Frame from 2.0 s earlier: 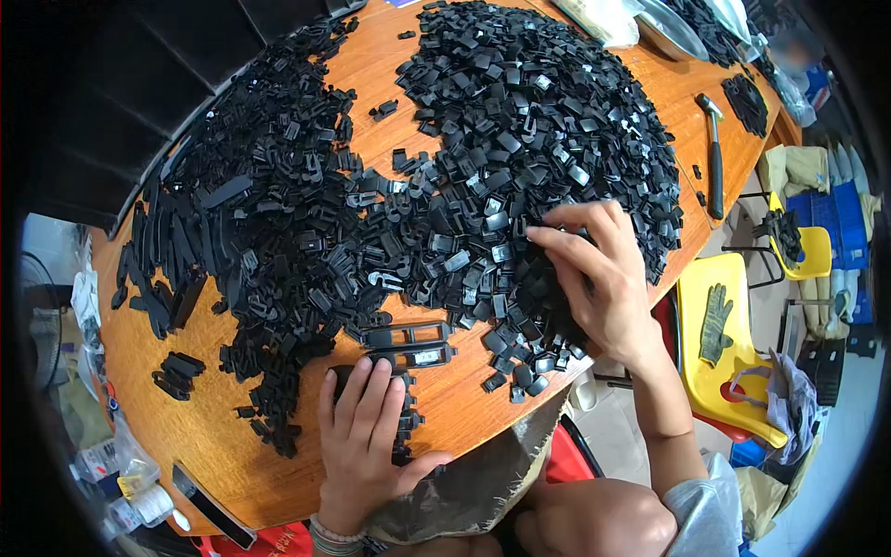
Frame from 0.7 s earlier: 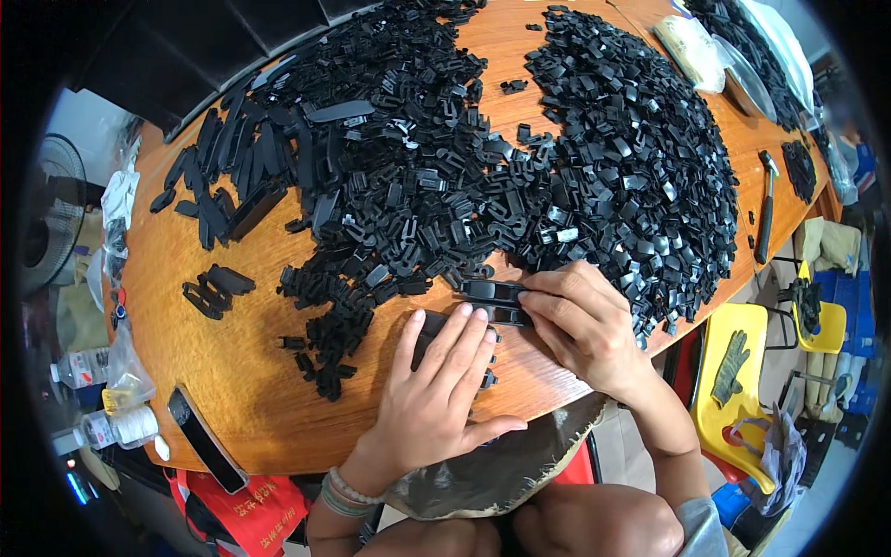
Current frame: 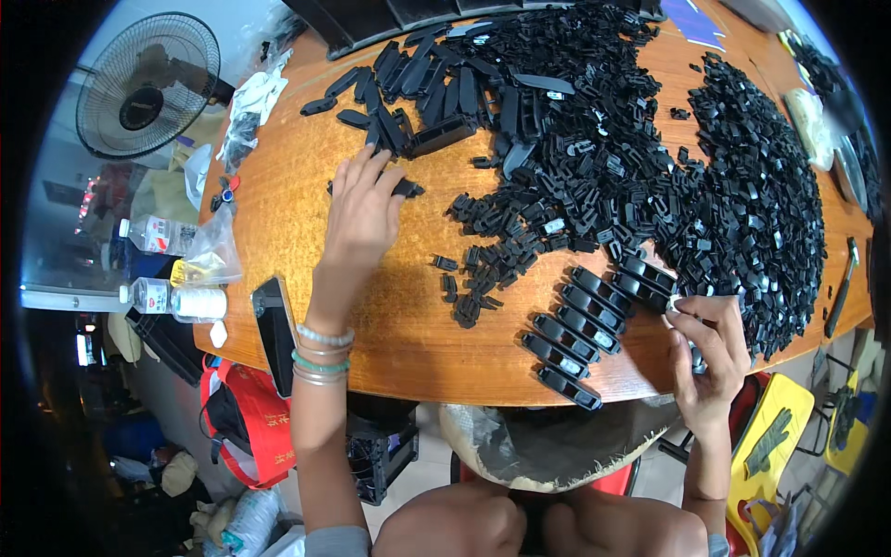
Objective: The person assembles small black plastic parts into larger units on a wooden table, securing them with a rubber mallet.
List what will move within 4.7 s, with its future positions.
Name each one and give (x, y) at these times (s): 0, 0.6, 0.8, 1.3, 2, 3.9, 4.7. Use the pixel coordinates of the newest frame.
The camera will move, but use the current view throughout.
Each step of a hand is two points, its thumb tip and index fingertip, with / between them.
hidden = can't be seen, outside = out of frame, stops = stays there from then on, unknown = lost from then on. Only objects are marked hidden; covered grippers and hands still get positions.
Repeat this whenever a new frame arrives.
black oblong plastic housing: (401, 185) (579, 398) (588, 418) (592, 410) (596, 401) hidden (661, 382)
left hand: (393, 191)/(399, 167) (575, 413)/(571, 375) (569, 429)/(580, 400) (558, 412)/(560, 386) (552, 404)/(549, 395) (557, 388)/(554, 375) (588, 399)/(572, 385)
right hand: (677, 333)/(678, 315) (606, 405)/(603, 362) (646, 455)/(626, 370) (751, 459)/(652, 457) (673, 487)/(609, 463) (683, 392)/(613, 407) (793, 396)/(708, 423)

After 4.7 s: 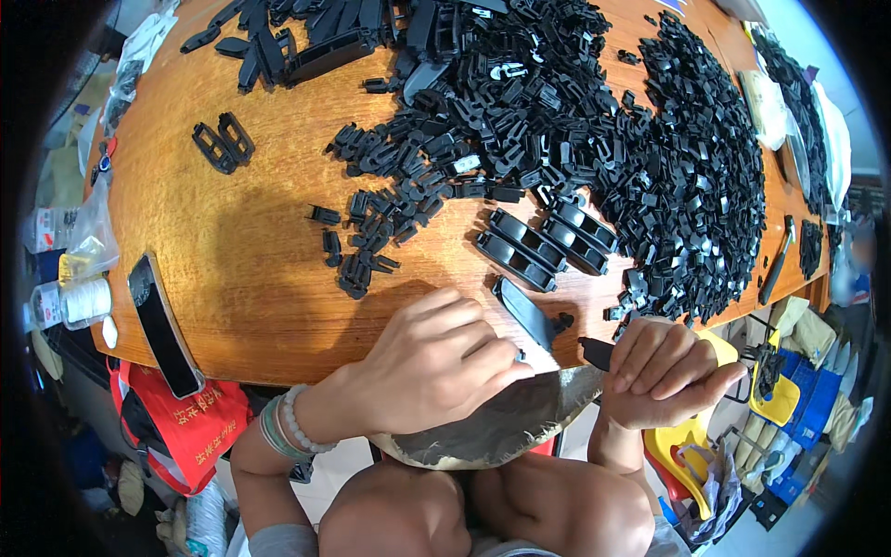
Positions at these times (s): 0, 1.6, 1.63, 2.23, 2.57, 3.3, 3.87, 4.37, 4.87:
black oblong plastic housing: (599, 354) hidden hidden (530, 366) (522, 362) (533, 364) (542, 365) (530, 354) (546, 340)
black plastic housing with insert: (525, 313) (499, 365) (496, 368) (500, 350) (502, 352) hidden hidden hidden hidden
black plastic housing with insert: (515, 260) (515, 260) (515, 260) (515, 260) (515, 260) (532, 280) (514, 351) hidden hidden
black plastic housing with insert: (528, 241) (528, 241) (528, 241) (528, 241) (528, 241) (536, 257) (513, 328) (521, 329) hidden
black plastic housing with insert: (574, 246) (574, 246) (574, 246) (574, 246) (574, 246) (567, 248) (536, 301) stops
black plastic housing with insert: (585, 228) (585, 228) (585, 228) (585, 228) (585, 228) (579, 230) (527, 276) stops
left hand: (512, 374)/(491, 359) (472, 386)/(472, 367) (472, 387)/(471, 368) (466, 384)/(478, 362) (479, 389)/(483, 367) (495, 293)/(512, 244) (482, 359)/(490, 345) (486, 365)/(489, 353) (478, 391)/(480, 362)
right hand: (753, 376)/(658, 402) (504, 382)/(508, 358) (502, 382)/(505, 359) (686, 426)/(581, 420) (650, 442)/(564, 425) (617, 252)/(603, 222) (699, 410)/(595, 396) (635, 447)/(554, 426) (677, 415)/(584, 401)

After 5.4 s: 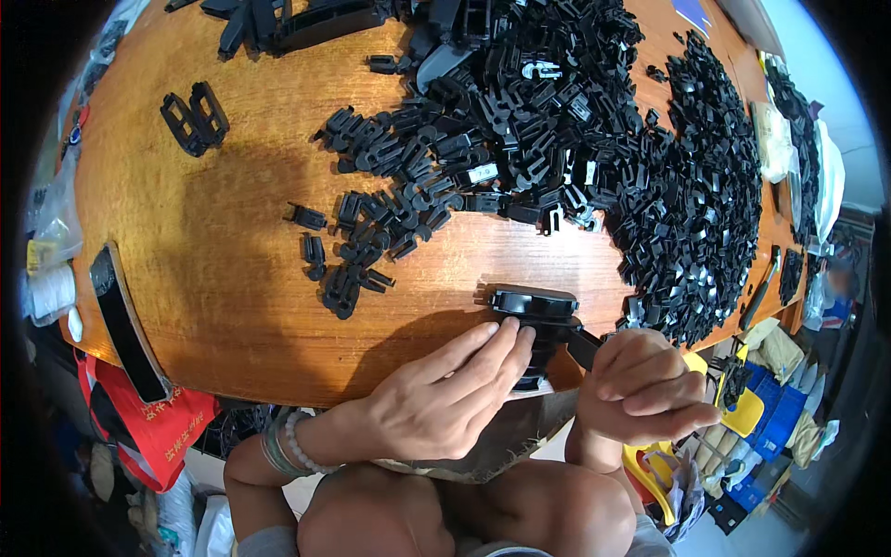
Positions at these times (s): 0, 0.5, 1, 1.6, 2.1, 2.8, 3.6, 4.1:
black oblong plastic housing: (585, 348) (586, 354) (578, 327) (625, 370) (574, 411) (508, 358) (505, 359) (521, 373)
black plastic housing with insert: (535, 304) (535, 304) (540, 311) (559, 335) hidden hidden hidden hidden
small black plastic clip: hidden hidden hidden hidden hidden (571, 367) (575, 388) (578, 404)
left hand: (505, 389)/(513, 355) (503, 389)/(514, 360) (508, 389)/(519, 351) (545, 434)/(564, 329) (529, 410)/(555, 349) (498, 378)/(519, 340) (492, 380)/(477, 354) (517, 392)/(509, 364)
right hand: (725, 426)/(628, 411) (728, 424)/(638, 417) (743, 392)/(644, 394) (767, 425)/(686, 431) (663, 413)/(580, 411) (604, 343)/(611, 327) (563, 389)/(575, 368) (562, 408)/(574, 381)

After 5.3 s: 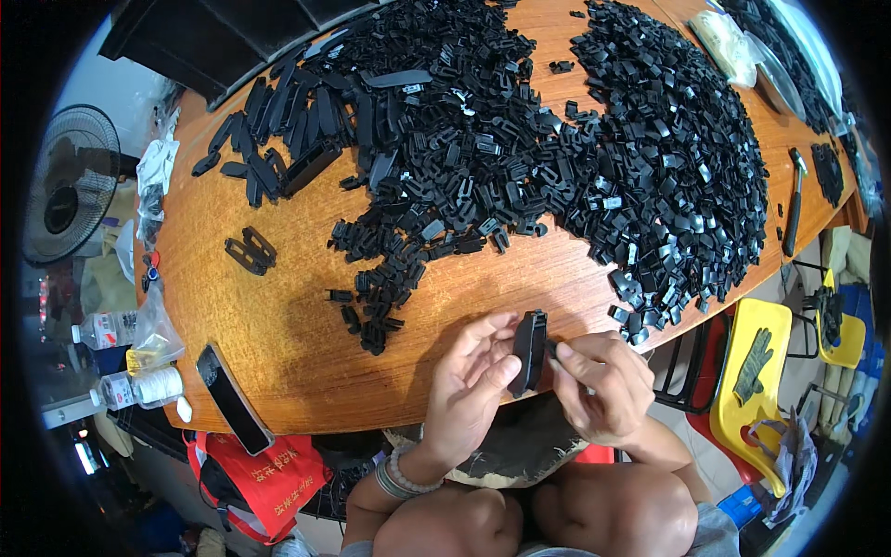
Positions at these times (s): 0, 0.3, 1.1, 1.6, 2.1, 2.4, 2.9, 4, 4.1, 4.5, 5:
black oblong plastic housing: (529, 354) (534, 360) (542, 305) hidden hidden hidden hidden hidden hidden hidden hidden
black oblong plastic housing: hidden hidden hidden (327, 41) (327, 41) (327, 41) hidden (307, 113) (305, 179) hidden hidden
bunch of black oblong housings: (267, 132) (267, 132) (267, 132) (280, 142) (266, 167) (254, 221) hidden (239, 235) stops
left hand: (515, 360)/(517, 322) (526, 374)/(532, 334) (282, 254)/(271, 230) (296, 85)/(292, 65) (279, 116)/(286, 95) (283, 194)/(293, 172) (356, 30)/(352, 27) (290, 116)/(299, 107) (296, 161)/(299, 163) (347, 62)/(336, 52) (290, 106)/(291, 106)
right hand: (549, 360)/(562, 344) (549, 351)/(559, 333) (574, 324)/(573, 288) (504, 359)/(488, 307) (501, 354)/(495, 297) (497, 362)/(490, 301) (494, 359)/(475, 299) (492, 358)/(475, 306) stops

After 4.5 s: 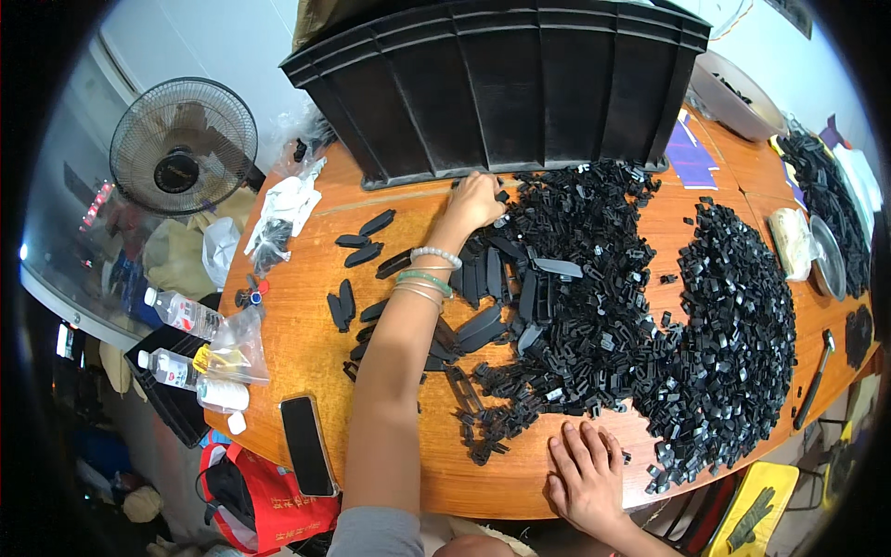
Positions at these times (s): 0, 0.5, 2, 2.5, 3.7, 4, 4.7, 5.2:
black oblong plastic housing: hidden hidden hidden (431, 327) (541, 489) (553, 497) (560, 489) (556, 485)
small black plastic clip: hidden hidden hidden hidden hidden hidden (613, 481) (625, 462)
left hand: (500, 205)/(491, 190) (455, 238)/(451, 233) (515, 259)/(501, 265) (426, 336)/(418, 320) (549, 495)/(553, 447) (559, 491)/(575, 463) (558, 479)/(579, 458) (550, 502)/(565, 480)
right hand: (553, 480)/(556, 442) (554, 477)/(559, 439) (551, 469)/(558, 434) (574, 292)/(571, 273) (672, 434)/(679, 422) (665, 428)/(672, 418) (606, 487)/(599, 471) (626, 469)/(617, 446)

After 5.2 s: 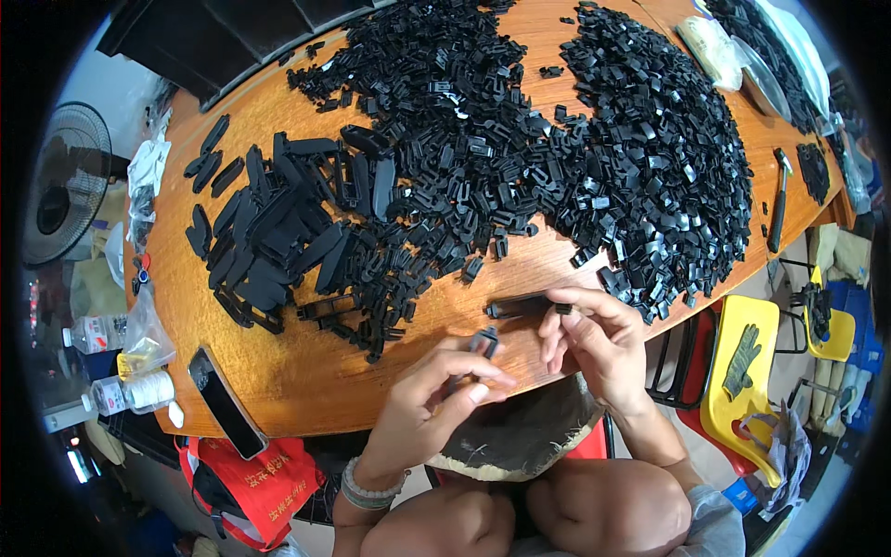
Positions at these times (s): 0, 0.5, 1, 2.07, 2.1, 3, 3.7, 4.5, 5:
black oblong plastic housing: (473, 359) (500, 393) (508, 372) (512, 401) (509, 401) (534, 315) stops
black oblong plastic housing: hidden hidden hidden hidden hidden (300, 266) (483, 352) (493, 362) (492, 357)
small black plastic clip: (562, 308) (546, 332) (552, 330) hidden hidden hidden hidden hidden hidden
left hand: (477, 384)/(485, 350) (505, 413)/(509, 377) (510, 380)/(512, 326) (512, 377)/(532, 344) (515, 381)/(540, 356) (300, 284)/(295, 279) (468, 350)/(474, 299) (478, 336)/(509, 317) (477, 331)/(506, 311)
right hand: (567, 317)/(545, 287) (552, 327)/(534, 306) (548, 342)/(544, 321) (542, 373)/(519, 345) (543, 376)/(523, 351) (606, 265)/(597, 247) (586, 274)/(587, 256) (580, 259)/(577, 242) (581, 263)/(576, 248)

